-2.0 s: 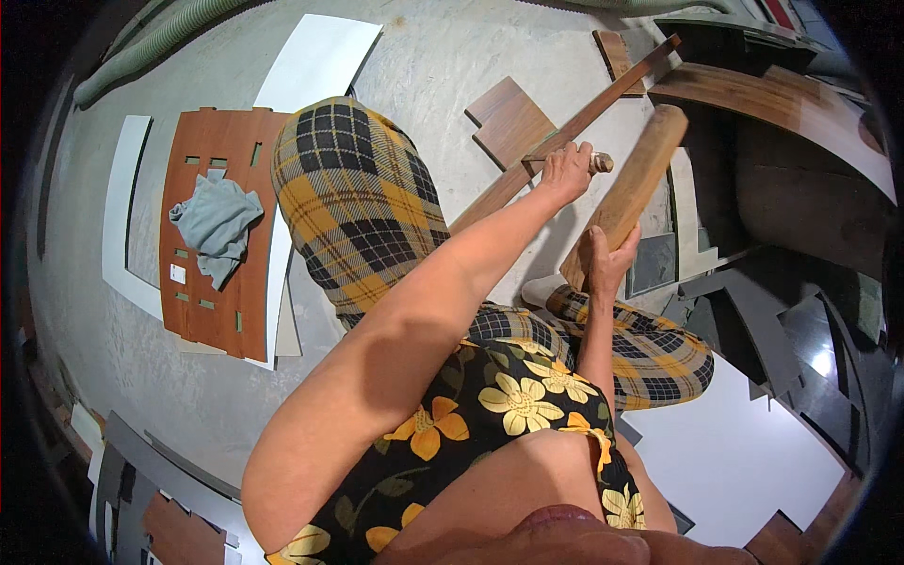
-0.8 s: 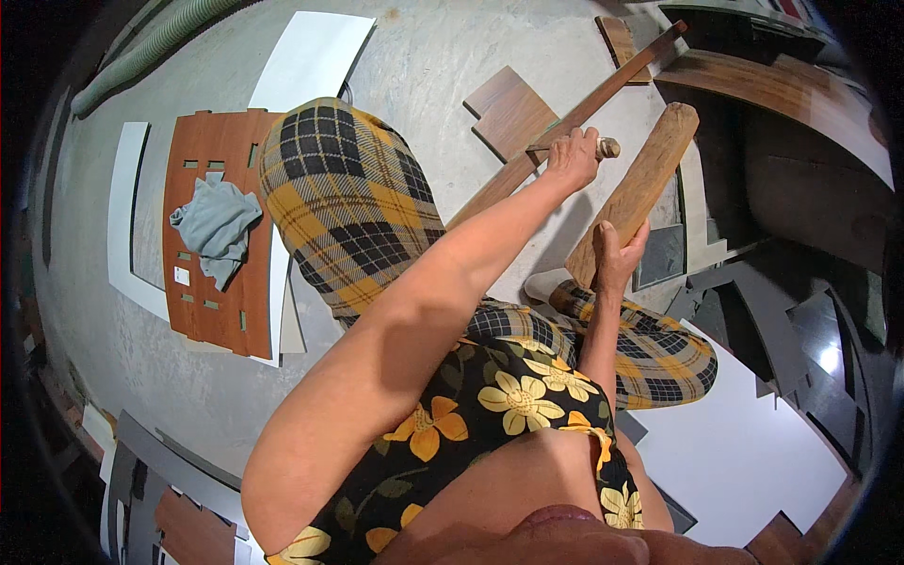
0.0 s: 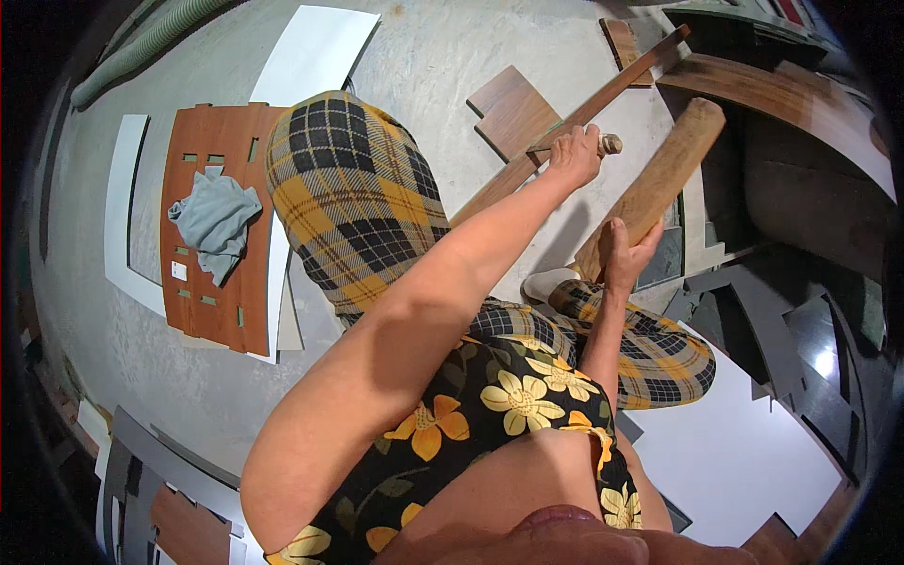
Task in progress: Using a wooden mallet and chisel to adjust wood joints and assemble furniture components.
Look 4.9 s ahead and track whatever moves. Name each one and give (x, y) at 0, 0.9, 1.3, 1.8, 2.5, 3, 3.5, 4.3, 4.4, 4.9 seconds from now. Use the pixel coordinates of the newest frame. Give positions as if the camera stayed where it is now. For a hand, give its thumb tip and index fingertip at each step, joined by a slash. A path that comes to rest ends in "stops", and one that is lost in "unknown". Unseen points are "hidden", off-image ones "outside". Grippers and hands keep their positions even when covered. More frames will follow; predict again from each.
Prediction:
thick wooden block mallet: (654, 189) (635, 187) (631, 184) (649, 180) (621, 190) (637, 189) (656, 196) (676, 203) (677, 206) (653, 193)
right hand: (613, 220)/(640, 207) (604, 220)/(631, 204) (599, 219)/(630, 202) (611, 214)/(641, 201) (593, 219)/(620, 203) (602, 219)/(633, 205) (618, 220)/(652, 210) (632, 222)/(668, 219) (631, 223)/(666, 220) (614, 220)/(646, 213)

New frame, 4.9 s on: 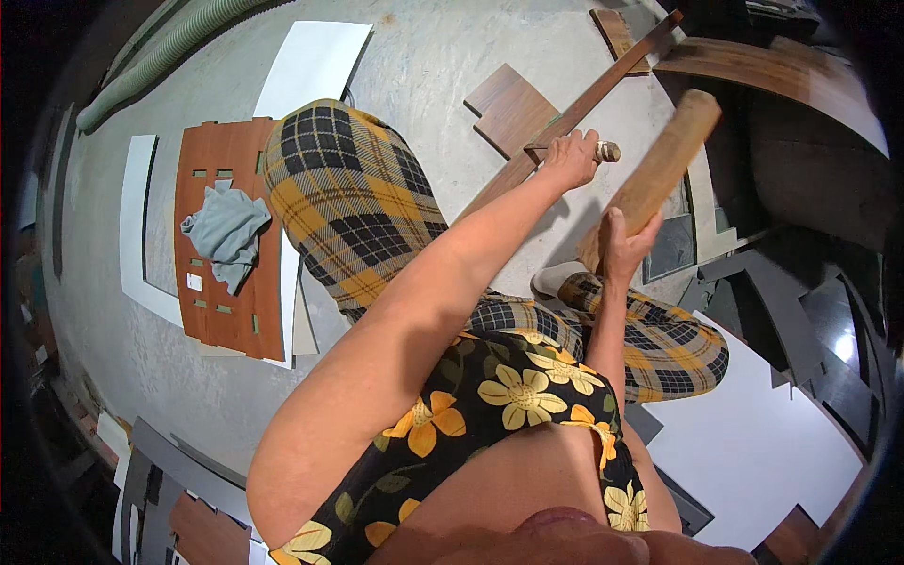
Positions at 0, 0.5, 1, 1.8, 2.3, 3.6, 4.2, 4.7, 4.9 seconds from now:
thick wooden block mallet: (653, 179) (652, 187) (652, 189) (647, 193) (625, 189) (637, 190) (621, 189) (624, 192) (649, 191)
right hand: (615, 210)/(647, 200) (613, 213)/(646, 205) (606, 215)/(636, 206) (604, 217)/(634, 209) (592, 217)/(625, 206) (605, 213)/(632, 206) (590, 214)/(620, 203) (594, 217)/(622, 206) (610, 214)/(642, 207)

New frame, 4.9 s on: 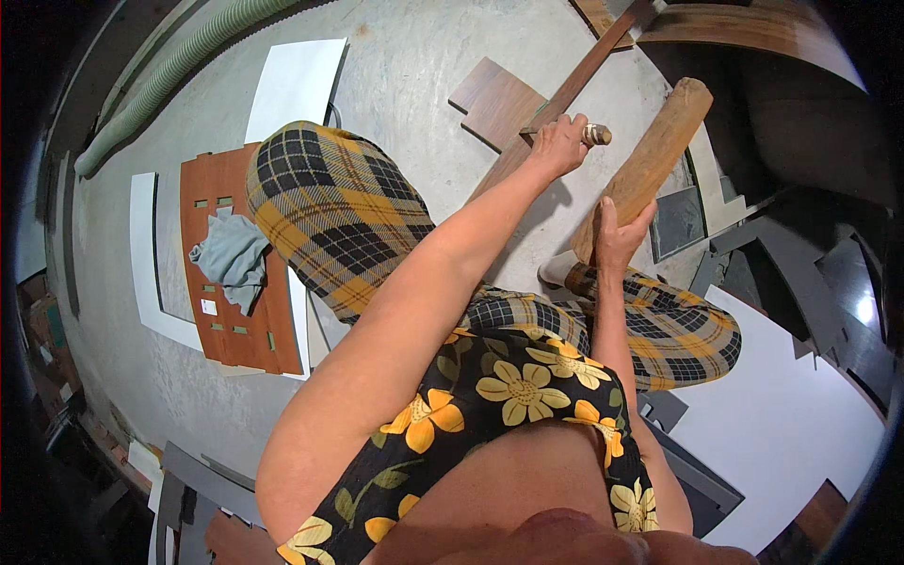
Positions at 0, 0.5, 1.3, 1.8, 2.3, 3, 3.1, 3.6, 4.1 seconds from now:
thick wooden block mallet: (644, 169) (628, 169) (640, 173) (631, 180) (621, 176) (626, 177) (632, 178) stops
right hand: (606, 198)/(639, 187) (597, 199)/(626, 185) (600, 205)/(633, 190) (599, 215)/(633, 198) (587, 212)/(618, 192) (593, 211)/(629, 194) stops

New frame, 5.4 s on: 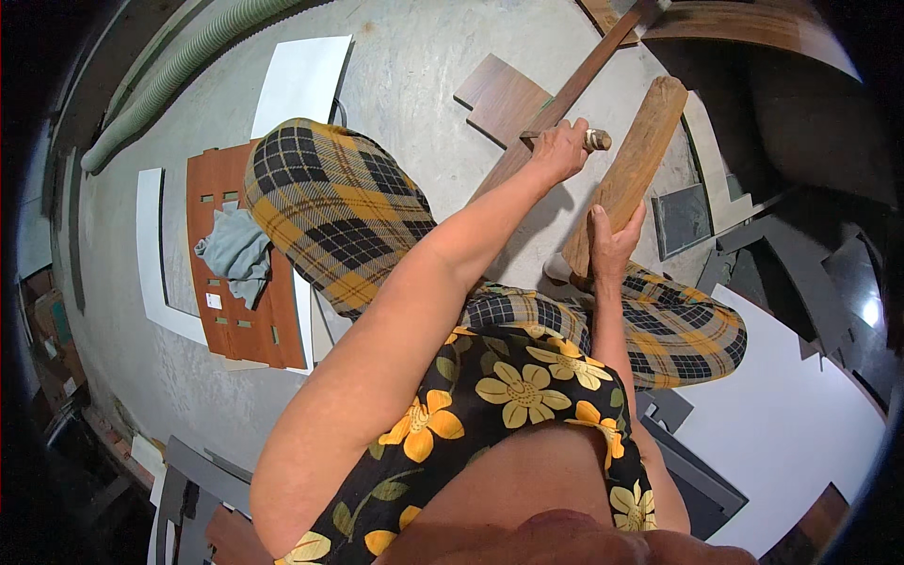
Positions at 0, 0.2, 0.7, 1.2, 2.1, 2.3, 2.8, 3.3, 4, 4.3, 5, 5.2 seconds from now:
thick wooden block mallet: (629, 172) (626, 173) (619, 173) (620, 177) (602, 181) (602, 179) (602, 182) (595, 169) (589, 157) (602, 165) (610, 174) (613, 171)
wood-handled chisel: (565, 137) (566, 135) (565, 136) (568, 140) (560, 137) (560, 136) (561, 135) (557, 127) (548, 117) (559, 125) (562, 132) (566, 130)
left hand: (584, 148)/(578, 131) (585, 145)/(577, 127) (585, 144)/(578, 127) (585, 149)/(580, 131) (579, 143)/(575, 125) (577, 143)/(573, 123) (574, 141)/(573, 123) (567, 132)/(562, 115) (559, 128)/(556, 107) (573, 135)/(570, 116) (581, 139)/(578, 125) (586, 136)/(582, 124)

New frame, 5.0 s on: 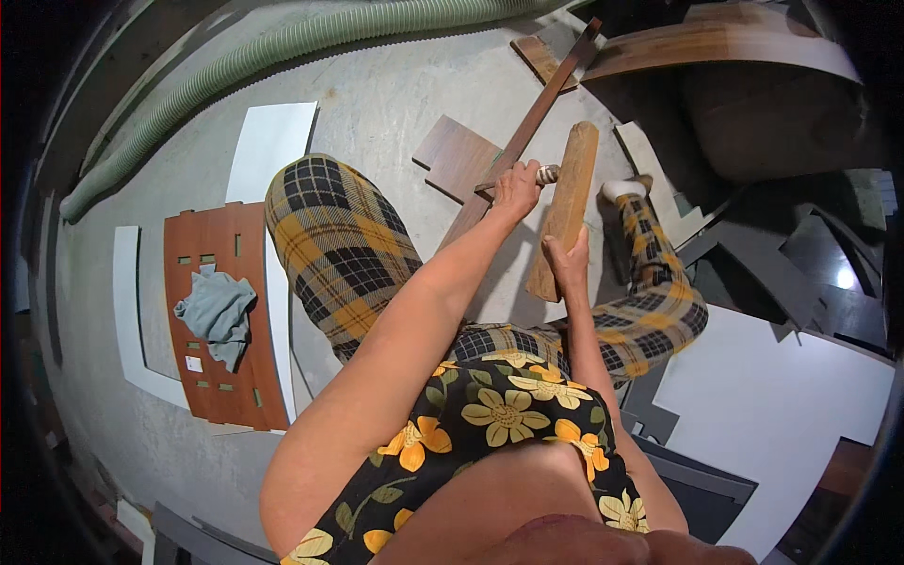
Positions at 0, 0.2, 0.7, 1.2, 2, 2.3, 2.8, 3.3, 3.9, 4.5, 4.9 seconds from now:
thick wooden block mallet: (566, 212) (569, 208) (579, 204) (574, 207) (574, 206) (595, 208) (600, 213) (603, 213) (585, 212) (584, 211) (592, 211)
wood-handled chisel: (518, 181) (522, 179) (536, 162) stops
left hand: (536, 185)/(532, 172) (540, 182)/(535, 170) (549, 169)/(552, 154) (547, 171)/(550, 155) (552, 161)/(550, 152) (553, 163)/(552, 154) stops
right hand: (548, 238)/(565, 223) (552, 233)/(568, 220) (558, 232)/(577, 216) (553, 236)/(571, 221) (551, 238)/(575, 221) (562, 237)/(596, 222) (568, 238)/(604, 225) (569, 240)/(602, 226) (558, 241)/(589, 225) (557, 242)/(586, 226) (562, 240)/(594, 224)

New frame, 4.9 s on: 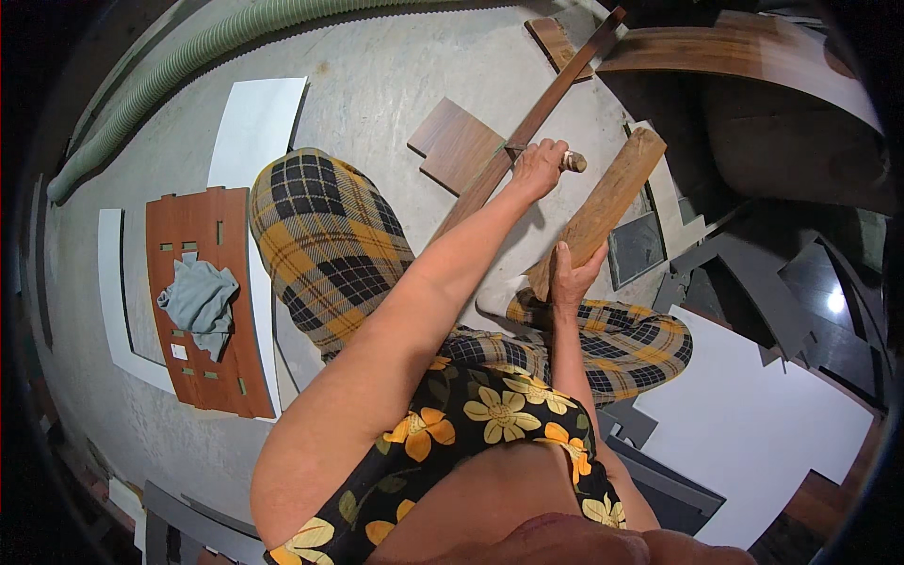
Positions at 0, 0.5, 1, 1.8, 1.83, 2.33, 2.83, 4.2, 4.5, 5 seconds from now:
thick wooden block mallet: (596, 216) (603, 222) (602, 223) (592, 223) (593, 223) (590, 222) (579, 215) hidden (591, 221) (579, 174)
wood-handled chisel: (545, 155) (547, 158) (546, 158) (542, 161) (541, 163) (541, 162) (543, 157) (491, 117) (494, 115) (489, 108)
left hand: (555, 164)/(561, 150) (556, 165)/(563, 152) (556, 165)/(563, 152) (554, 165)/(559, 157) (553, 166)/(558, 157) (552, 171)/(560, 158) (554, 166)/(564, 153) (512, 110)/(494, 100) (512, 108)/(494, 98) (507, 108)/(484, 96)

